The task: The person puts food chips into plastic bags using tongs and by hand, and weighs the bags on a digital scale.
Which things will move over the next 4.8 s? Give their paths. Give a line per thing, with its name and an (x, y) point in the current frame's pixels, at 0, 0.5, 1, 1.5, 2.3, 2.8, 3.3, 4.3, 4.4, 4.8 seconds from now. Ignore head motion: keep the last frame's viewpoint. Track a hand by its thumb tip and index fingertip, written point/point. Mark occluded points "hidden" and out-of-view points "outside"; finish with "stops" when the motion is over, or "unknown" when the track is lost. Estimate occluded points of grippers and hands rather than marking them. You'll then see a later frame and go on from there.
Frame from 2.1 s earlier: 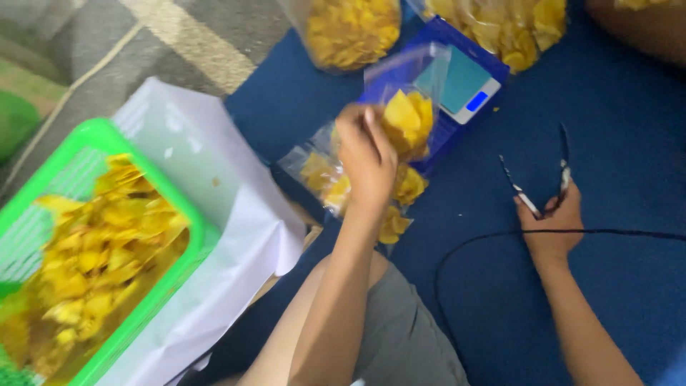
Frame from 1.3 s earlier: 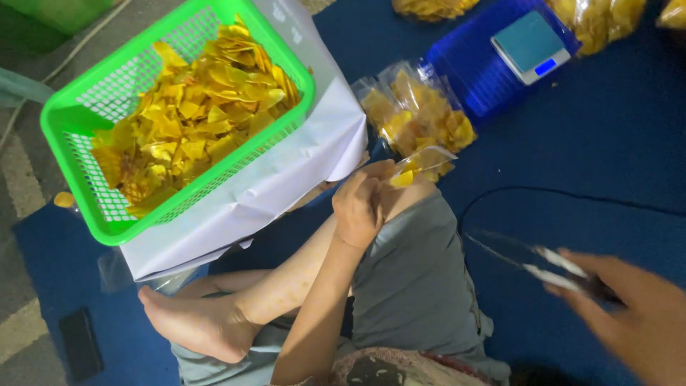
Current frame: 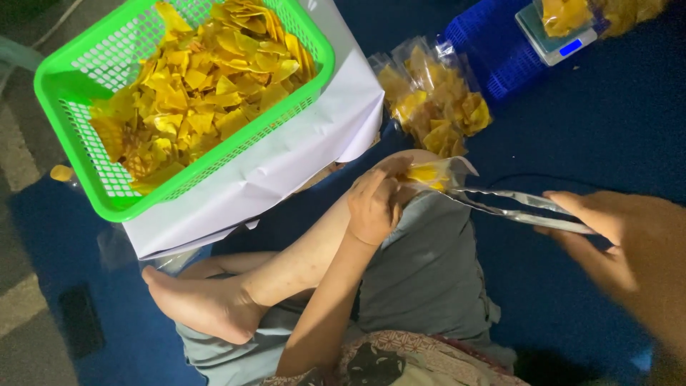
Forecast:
metal tongs: (520, 207) (522, 201) (516, 196) (522, 194) (414, 146) (477, 278) (489, 185) (524, 222) (524, 248) (555, 287)
small clear bag of chips: (437, 175) (423, 175) (412, 172) (405, 170) (406, 171) (402, 184) (441, 176) (489, 205) (503, 178) (535, 45)
large yellow chip: hidden (437, 169) (431, 167) (452, 167) (241, 70) stops
left hand: (410, 182)/(395, 187) (390, 174)/(381, 179) (380, 173)/(374, 171) (378, 171)/(370, 171) (373, 181)/(367, 176) (377, 186)/(368, 168) (395, 176)/(402, 184) (485, 222)/(481, 186) (480, 199)/(479, 160) (519, 68)/(514, 47)
right hand: (617, 233)/(567, 218) (558, 232)/(547, 209) (543, 229)/(535, 205) (553, 236)/(539, 208) (426, 208)/(460, 106) (486, 315)/(472, 261) (453, 234)/(486, 191) (491, 244)/(514, 209) (497, 266)/(522, 232) (540, 294)/(547, 290)

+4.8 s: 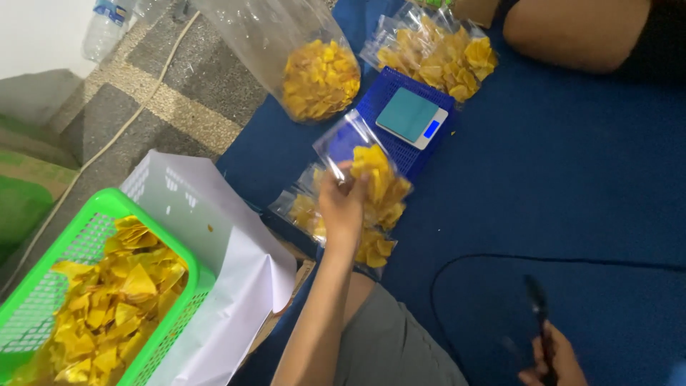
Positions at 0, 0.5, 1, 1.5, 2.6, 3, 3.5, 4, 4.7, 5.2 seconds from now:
metal tongs: (539, 327) (570, 249) (566, 249) (570, 251) (569, 252) (569, 253) (572, 251) stops
small clear bag of chips: (362, 163) (391, 100) (398, 96) (400, 101) (401, 109) stops
left hand: (366, 178)/(354, 164) (390, 106)/(378, 103) (391, 100)/(380, 101) (391, 103)/(374, 106) (434, 238)/(436, 233) (434, 242)/(433, 239) (435, 242)/(432, 237) (436, 239)/(431, 234) (376, 115)/(363, 122) (377, 101)/(372, 106)
right hand: (528, 341)/(534, 332) (552, 275)/(552, 263) (546, 273)/(556, 249) (548, 273)/(561, 248) (545, 279)/(547, 272) (546, 279)/(548, 273) (547, 278)/(549, 274) (549, 281)/(551, 276) (546, 279)/(551, 275) (549, 281)/(556, 268)

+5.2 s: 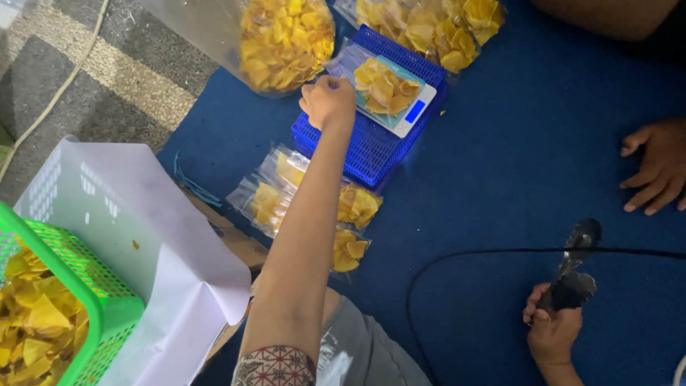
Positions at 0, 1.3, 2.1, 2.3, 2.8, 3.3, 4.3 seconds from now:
metal tongs: (571, 270) (561, 269) (564, 259) (566, 258) (564, 259) (562, 261) (564, 339)
small clear bag of chips: (378, 85) (364, 219) (353, 211) stops
left hand: (344, 80)/(340, 85) (344, 228)/(345, 228) (355, 227)/(318, 210) (381, 245)/(364, 228) (393, 259)/(384, 244) (391, 269)/(379, 258) (361, 337)/(355, 327)
right hand: (537, 302)/(547, 282) (535, 294)/(549, 272) (538, 292)/(553, 271) (539, 292)/(553, 272) (537, 292)/(552, 271) (537, 293)/(555, 269) (539, 369)/(544, 349)

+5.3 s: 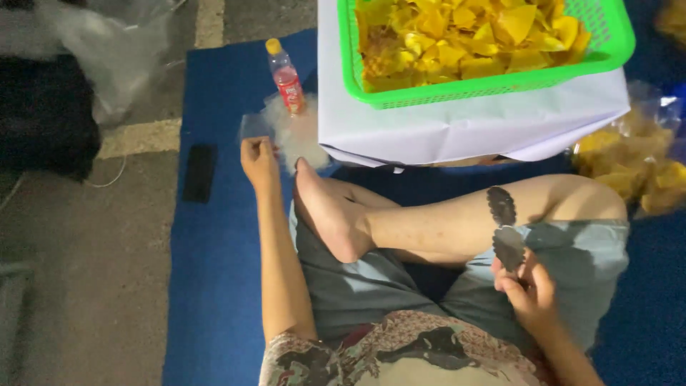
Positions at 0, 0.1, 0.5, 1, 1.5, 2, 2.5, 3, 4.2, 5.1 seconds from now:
metal tongs: (507, 236) (509, 233) (518, 237) (520, 242) (515, 241) (512, 241) (521, 242) (611, 260) (603, 268) (579, 253)
empty clear plastic bag: hidden hidden (305, 133) (305, 133) (306, 134) (300, 136) (292, 175) (486, 234) (541, 267) (533, 274)
left hand: (268, 143)/(269, 141) (281, 142)/(279, 139) (320, 154)/(309, 137) (311, 149)/(312, 142) (306, 147)/(308, 133) (294, 144)/(292, 140) (317, 196)/(311, 199) (455, 262)/(452, 267) (522, 262)/(530, 238) (517, 258)/(524, 251)
right hand: (504, 284)/(506, 256) (504, 283)/(506, 257) (504, 282)/(505, 265) (505, 286)/(508, 255) (502, 286)/(500, 266) (499, 287)/(499, 270) (515, 283)/(508, 255) (606, 303)/(553, 245) (556, 290)/(573, 239) (551, 286)/(570, 246)

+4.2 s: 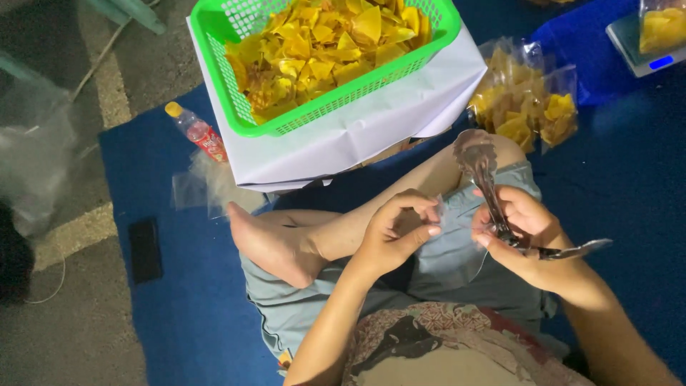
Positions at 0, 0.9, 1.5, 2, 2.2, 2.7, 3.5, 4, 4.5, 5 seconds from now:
metal tongs: (509, 214) (493, 206) (486, 208) (496, 200) (521, 211) (524, 214) (521, 210) (523, 211) (529, 211) (508, 214)
empty clear plastic bag: (456, 231) (456, 237) (459, 233) (459, 234) (468, 230) (470, 232) (467, 238) (469, 241) (460, 221) (463, 226)
left hand: (438, 231)/(435, 209) (438, 228)/(440, 220) (439, 230)/(444, 223) (434, 228)/(436, 222) (444, 229)/(450, 223) (455, 234)/(452, 228) (461, 255)/(453, 252) (452, 253)/(457, 243) (460, 238)/(455, 245) (468, 249)/(458, 227)
right hand: (480, 245)/(480, 197) (479, 243)/(483, 202) (478, 247)/(479, 201) (482, 239)/(487, 195) (492, 240)/(504, 190) (491, 239)/(505, 188) (490, 236)/(504, 184) (485, 237)/(499, 187) (480, 244)/(494, 186) (471, 243)/(483, 188)

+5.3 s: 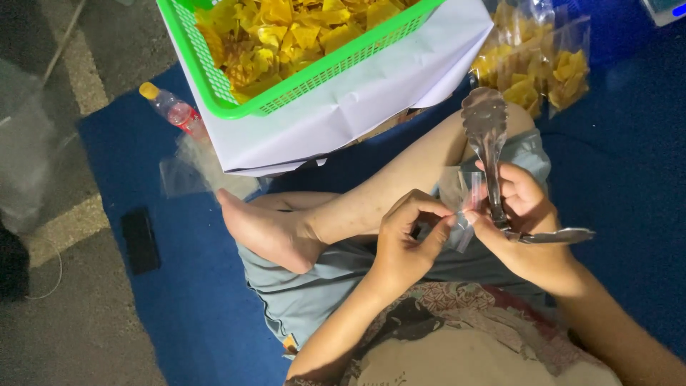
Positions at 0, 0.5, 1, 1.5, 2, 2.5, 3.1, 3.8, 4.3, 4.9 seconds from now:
metal tongs: (502, 188) (507, 169) (489, 166) (503, 229) (490, 215) (460, 213) (460, 209) (455, 210) (452, 209) (460, 213)
empty clear plastic bag: (459, 206) (440, 180) (415, 162) (394, 159) (398, 163) (410, 157) (411, 157) (402, 176) (407, 176) (413, 187)
left hand: (452, 225)/(448, 215) (450, 223)/(453, 201) (417, 207)/(427, 183) (398, 196)/(401, 179) (410, 200)/(418, 181) (417, 204)/(418, 184) (427, 206)/(430, 193) (439, 208)/(442, 200) (410, 217)/(425, 191) (405, 210)/(414, 171)
right hand: (470, 222)/(483, 165) (468, 218)/(482, 161) (483, 234)/(478, 199) (537, 275)/(496, 241) (512, 257)/(501, 244) (478, 249)/(473, 245) (478, 244)/(474, 235) (472, 242)/(467, 235) (475, 240)/(470, 236) (489, 244)/(485, 244)

